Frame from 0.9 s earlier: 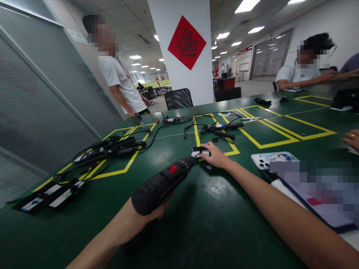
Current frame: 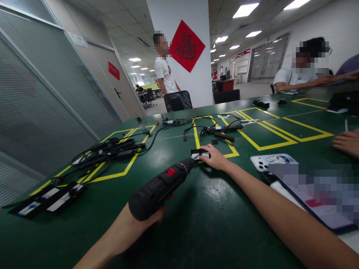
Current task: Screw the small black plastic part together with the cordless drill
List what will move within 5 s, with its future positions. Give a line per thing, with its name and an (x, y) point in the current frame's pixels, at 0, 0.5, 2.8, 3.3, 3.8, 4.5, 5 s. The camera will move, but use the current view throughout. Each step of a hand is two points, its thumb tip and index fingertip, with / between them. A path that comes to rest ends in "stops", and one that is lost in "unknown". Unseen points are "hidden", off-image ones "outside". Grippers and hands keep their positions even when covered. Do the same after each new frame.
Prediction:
left hand: (166, 206)/(170, 192) (160, 206)/(153, 219) (163, 209)/(165, 202) unknown

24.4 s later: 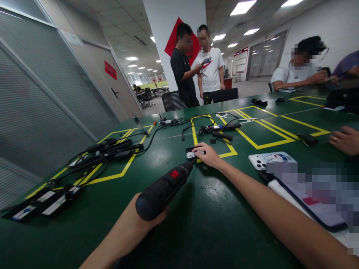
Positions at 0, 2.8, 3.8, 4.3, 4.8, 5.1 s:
black and red cordless drill: hidden (163, 191) (163, 191) (165, 196) (182, 224) (199, 231)
right hand: (197, 153)/(192, 152) (197, 153)/(192, 152) (197, 153)/(192, 152) (196, 153)/(192, 151) (197, 153)/(192, 149) (204, 138)/(199, 136)

